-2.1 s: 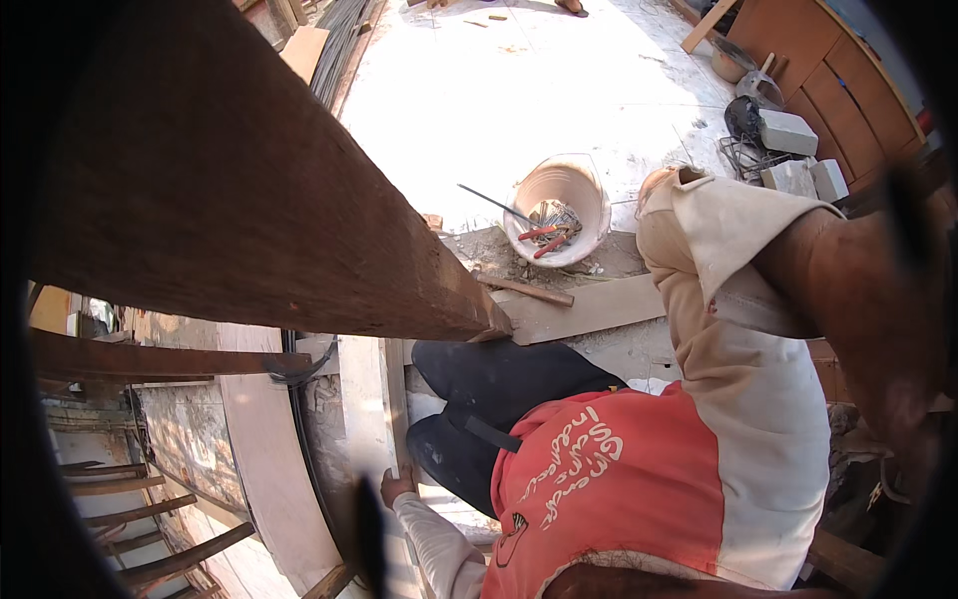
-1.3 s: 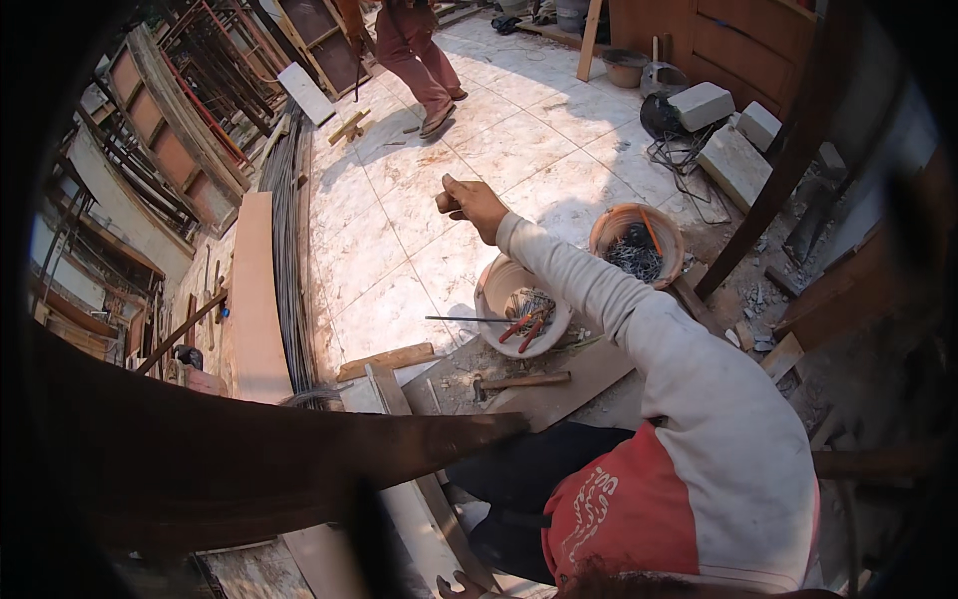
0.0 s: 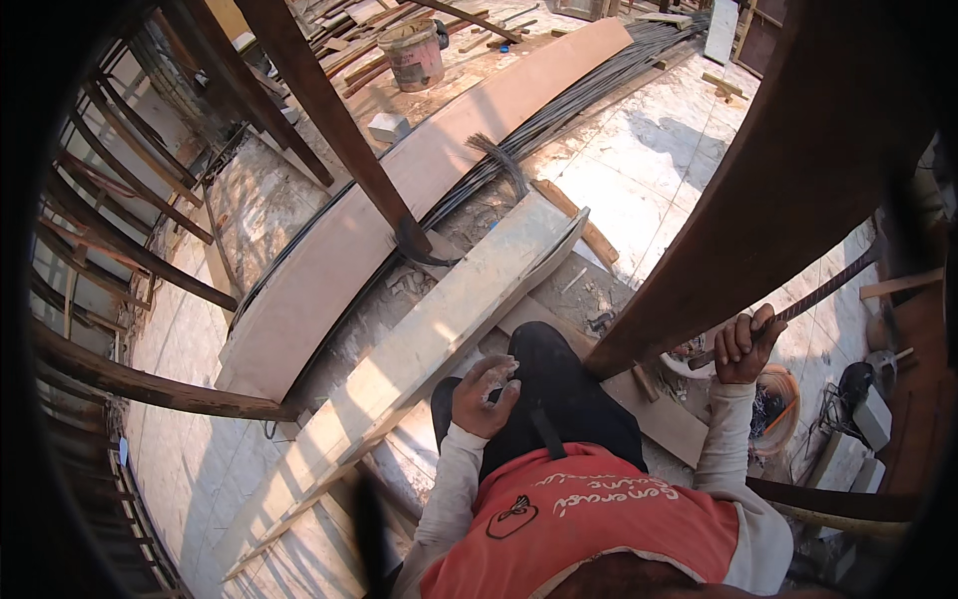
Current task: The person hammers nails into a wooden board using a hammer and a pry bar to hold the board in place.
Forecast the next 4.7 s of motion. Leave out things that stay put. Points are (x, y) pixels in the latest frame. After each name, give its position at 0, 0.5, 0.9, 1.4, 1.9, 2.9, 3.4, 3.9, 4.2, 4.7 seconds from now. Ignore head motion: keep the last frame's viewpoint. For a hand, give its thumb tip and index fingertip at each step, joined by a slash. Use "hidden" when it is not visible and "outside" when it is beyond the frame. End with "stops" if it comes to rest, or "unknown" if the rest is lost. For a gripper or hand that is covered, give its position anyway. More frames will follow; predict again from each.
steel pry bar: (778, 319) (521, 377) (438, 361) (499, 259) (527, 160) (497, 253) (418, 391) (388, 400) (424, 368) (423, 326)
left hand: (515, 387)/(511, 369) (530, 474)/(506, 372) (371, 329)/(385, 345) (490, 186)/(482, 211) (554, 150)/(544, 162) (486, 216)/(475, 233) (347, 421)/(362, 437) (282, 445)/(334, 448) (365, 317)/(394, 340) (340, 257)/(379, 288)
right hand: (779, 321)/(755, 328) (538, 425)/(544, 424) (510, 400)/(507, 371) (534, 382)/(532, 373) (537, 381)/(533, 374) (543, 376)/(537, 372) (513, 314)/(513, 295) (504, 368)/(500, 359) stops

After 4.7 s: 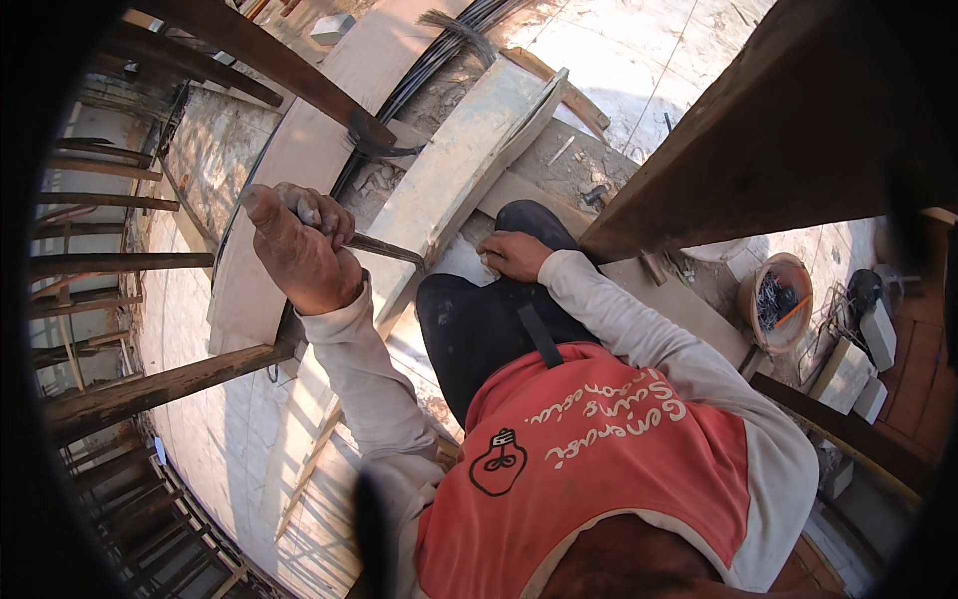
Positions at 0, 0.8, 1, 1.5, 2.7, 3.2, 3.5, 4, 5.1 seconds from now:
steel pry bar: (367, 244) (407, 78) (397, 81) (412, 92) (390, 373) (314, 431) (305, 407) (346, 309) (278, 409)
left hand: (246, 196)/(308, 212) (433, 46)/(425, 99) (429, 43)/(423, 97) (440, 56)/(438, 109) (324, 441)/(352, 448) (254, 469)/(289, 480) (246, 416)/(275, 434) (332, 332)/(310, 309) (340, 357)/(346, 359)
right hand: (486, 260)/(482, 251) (487, 260)/(482, 251) (485, 260)/(481, 251) (486, 259)/(482, 251) (458, 245)/(450, 237) (479, 283)/(472, 268) (479, 281)/(473, 267) (356, 361)/(337, 332) (238, 401)/(264, 396)

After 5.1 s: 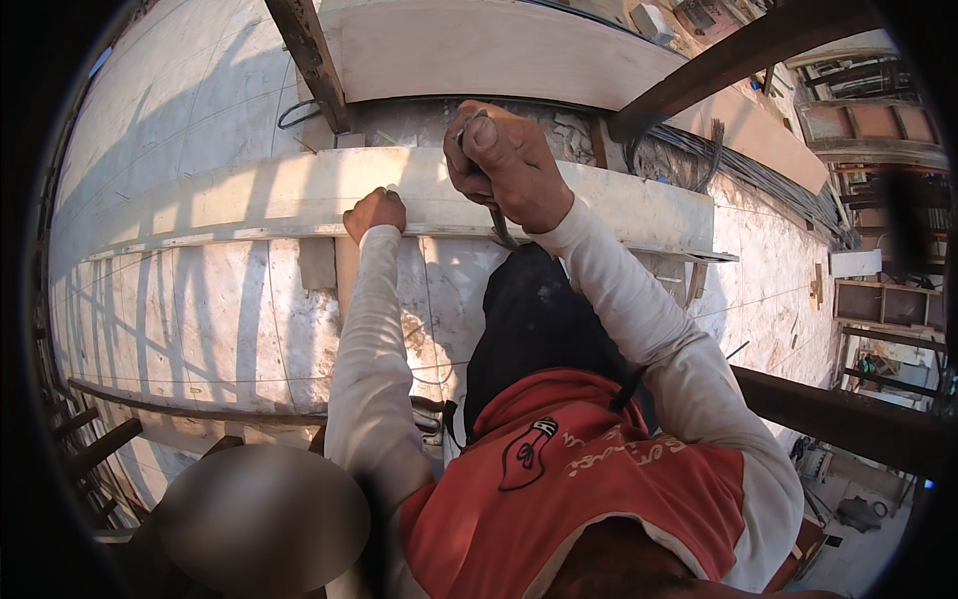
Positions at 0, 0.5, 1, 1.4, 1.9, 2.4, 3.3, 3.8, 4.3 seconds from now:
steel pry bar: (495, 214) (427, 212) (534, 244) (596, 263) (639, 259) (673, 284) (686, 276) (528, 240) (429, 211)
left hand: (389, 195)/(383, 202) (394, 196)/(388, 202) (389, 199)/(382, 207) (392, 200)/(382, 207) (496, 248)/(505, 221) (525, 282)/(525, 267) (564, 284)/(569, 271) (387, 184)/(379, 177) (398, 188)/(388, 191)
right hand: (468, 124)/(466, 165) (327, 134)/(358, 169) (589, 272)/(545, 273) (727, 289)/(687, 312) (765, 268)/(736, 295) (769, 238)/(714, 274) (775, 227)/(708, 260) (599, 143)/(539, 198) (331, 100)/(374, 160)

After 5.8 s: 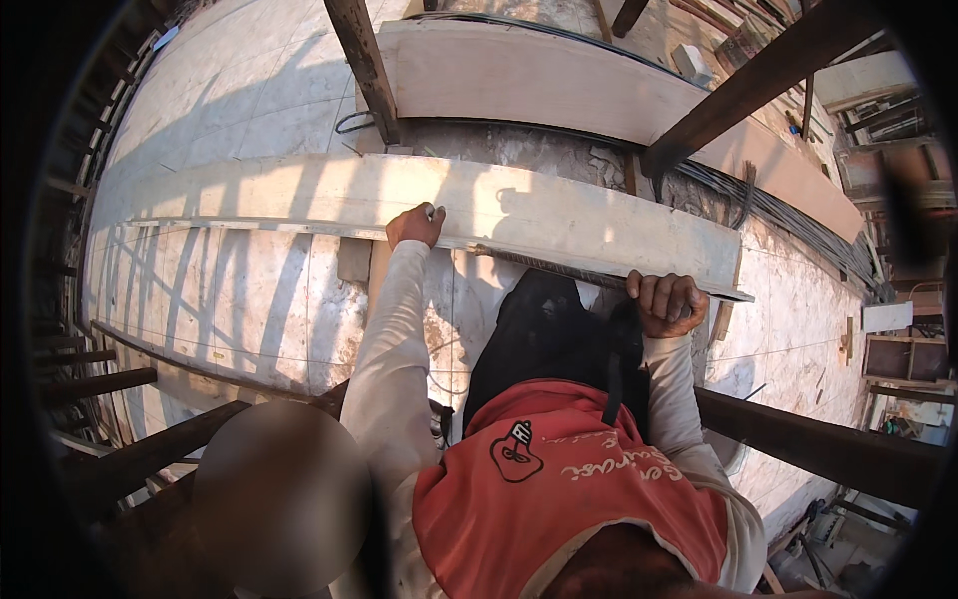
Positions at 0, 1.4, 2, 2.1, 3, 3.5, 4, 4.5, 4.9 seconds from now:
steel pry bar: (579, 274) (651, 385) (652, 366) (650, 360) (649, 374) (711, 370) (685, 283) (613, 234) (671, 283)
long cream wooden board with edge strip: (457, 202) (457, 202) (503, 207) (509, 206) (579, 219) (537, 222) stops
left hand: (443, 211)/(431, 218) (558, 300)/(559, 285) (391, 245)/(389, 217) (389, 246)/(389, 221) (672, 279)/(668, 269) (462, 213)/(460, 207) (425, 209)/(413, 214) (431, 210)/(419, 215) (427, 215)/(414, 222)
right hand: (695, 291)/(675, 322) (718, 449)/(693, 455) (647, 400)/(642, 418) (639, 393)/(636, 412) (656, 400)/(640, 418) (747, 422)/(716, 415) (700, 296)/(693, 307) (578, 242)/(592, 248) (643, 296)/(655, 297)

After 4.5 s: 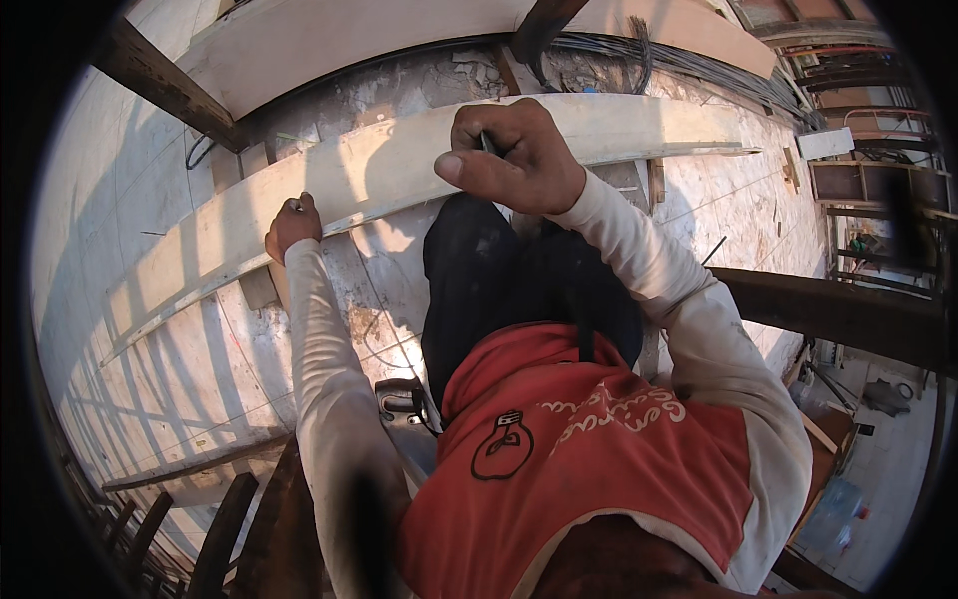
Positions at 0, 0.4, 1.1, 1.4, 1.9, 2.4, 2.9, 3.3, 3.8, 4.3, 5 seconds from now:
steel pry bar: (488, 144) (584, 177) (630, 174) (658, 178) (635, 147) (605, 157) (578, 164) (656, 154) (375, 203) (300, 231) (227, 229)
left hand: (306, 195)/(299, 205) (303, 203)/(295, 215) (343, 184)/(325, 181) (562, 200)/(563, 148) (601, 151)/(589, 151) (503, 185)/(492, 160) (487, 175)/(488, 165) (526, 231)/(521, 217) (296, 213)/(290, 213) (301, 203)/(299, 209) (305, 206)/(299, 210)
right hand: (444, 173)/(470, 170) (554, 207)/(570, 200) (696, 165)/(678, 160) (683, 164)/(669, 148) (736, 132)/(708, 130) (719, 134)/(699, 133) (679, 165)/(661, 157) (755, 154)/(719, 130) (333, 160)/(330, 135) (182, 240)/(194, 201) (230, 306)/(231, 264)

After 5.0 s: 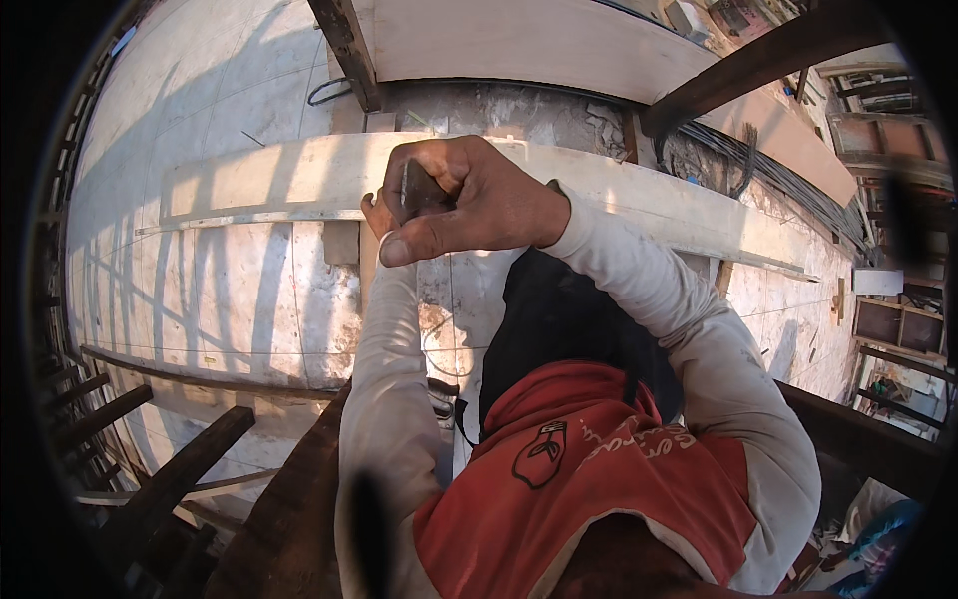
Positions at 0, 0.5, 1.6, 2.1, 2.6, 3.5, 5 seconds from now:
steel pry bar: (419, 186) (662, 263) (693, 333) (730, 339) (754, 284) (608, 149) (730, 281)
long cream wooden board with edge strip: (501, 162) (592, 180) (589, 195) (612, 201) (632, 203) stops
left hand: (418, 189)/(408, 189) (419, 200)/(416, 189) (446, 230)/(444, 213) (637, 252)/(637, 241) (462, 160)/(450, 157) (450, 168)/(437, 177) (587, 254)/(592, 231)
right hand: (395, 258)/(403, 218) (746, 266)/(734, 285) (740, 368)/(723, 377) (801, 398)/(770, 398) (838, 346)/(801, 305) (587, 167)/(579, 174) (763, 326)/(746, 323)

